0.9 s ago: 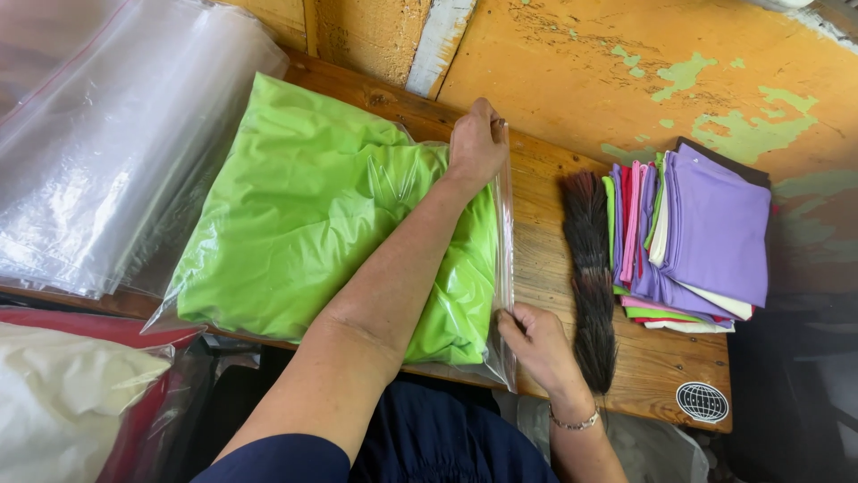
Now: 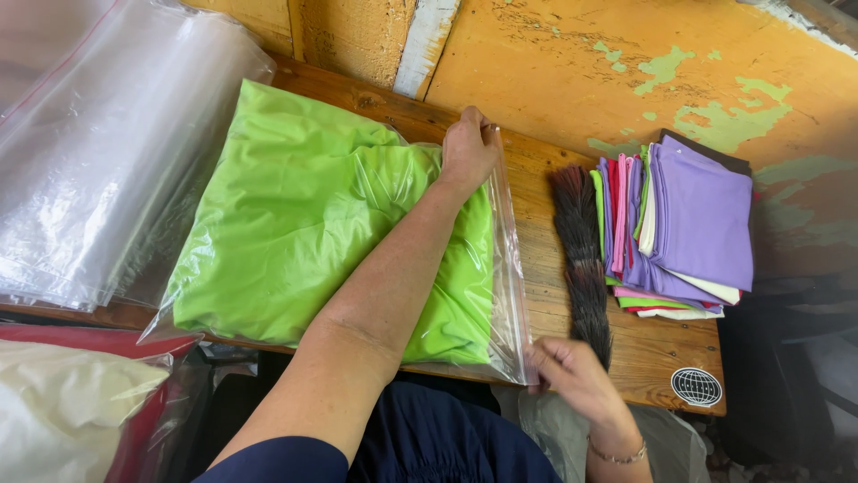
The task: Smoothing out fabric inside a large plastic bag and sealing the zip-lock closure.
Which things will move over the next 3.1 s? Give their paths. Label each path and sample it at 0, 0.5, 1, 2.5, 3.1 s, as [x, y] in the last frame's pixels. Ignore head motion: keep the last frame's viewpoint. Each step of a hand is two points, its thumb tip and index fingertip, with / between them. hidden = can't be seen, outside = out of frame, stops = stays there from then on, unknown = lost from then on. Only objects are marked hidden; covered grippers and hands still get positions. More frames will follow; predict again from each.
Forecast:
clear zip-lock bag of green fabric: [343, 235] [344, 239] [337, 240] [394, 243] [393, 244]
left hand: [487, 133]/[485, 131] [499, 136]/[498, 136] [490, 135]/[486, 134] [489, 193]/[481, 157] [470, 227]/[456, 178]
right hand: [526, 352]/[532, 381] [504, 173]/[504, 189] [501, 267]/[501, 280] [560, 330]/[573, 326] [553, 259]/[572, 242]

